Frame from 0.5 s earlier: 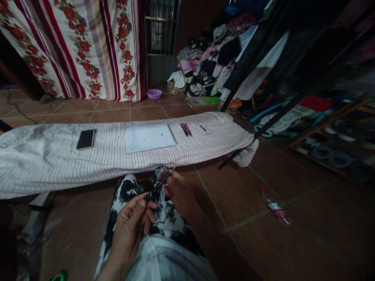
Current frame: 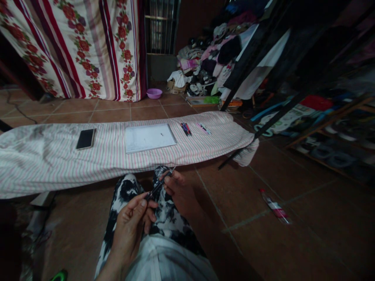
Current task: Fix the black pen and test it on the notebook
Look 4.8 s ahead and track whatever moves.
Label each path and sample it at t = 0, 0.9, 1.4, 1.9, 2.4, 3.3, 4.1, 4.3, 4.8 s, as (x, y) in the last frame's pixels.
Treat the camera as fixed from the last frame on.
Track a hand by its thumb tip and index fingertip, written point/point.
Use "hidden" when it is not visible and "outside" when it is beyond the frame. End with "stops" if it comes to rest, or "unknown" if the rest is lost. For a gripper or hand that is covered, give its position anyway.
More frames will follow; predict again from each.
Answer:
black pen: (159, 184) (160, 184) (160, 184) (158, 187) (159, 188) (154, 195) (149, 188) (150, 187) (152, 187)
left hand: (149, 201)/(151, 194) (149, 201)/(151, 194) (149, 200)/(151, 194) (152, 202)/(151, 192) (153, 209)/(154, 198) (150, 210)/(149, 200) (143, 201)/(145, 196) (144, 201)/(145, 197) (146, 199)/(148, 195)
right hand: (164, 177)/(162, 179) (164, 178)/(163, 180) (165, 179)/(161, 177) (166, 177)/(163, 179) (165, 177)/(163, 180) (161, 181)/(158, 183) (155, 178)/(151, 181) (158, 177)/(151, 178) (158, 178)/(155, 178)

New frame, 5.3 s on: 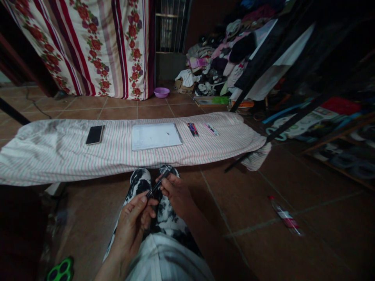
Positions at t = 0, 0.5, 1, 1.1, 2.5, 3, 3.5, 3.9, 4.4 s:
right hand: (162, 179)/(158, 180) (162, 178)/(159, 180) (163, 178)/(160, 178) (163, 178)/(160, 179) (164, 178)/(161, 177) (165, 178)/(161, 177) (165, 178)/(161, 176) (165, 179)/(160, 176) (165, 178)/(161, 172)

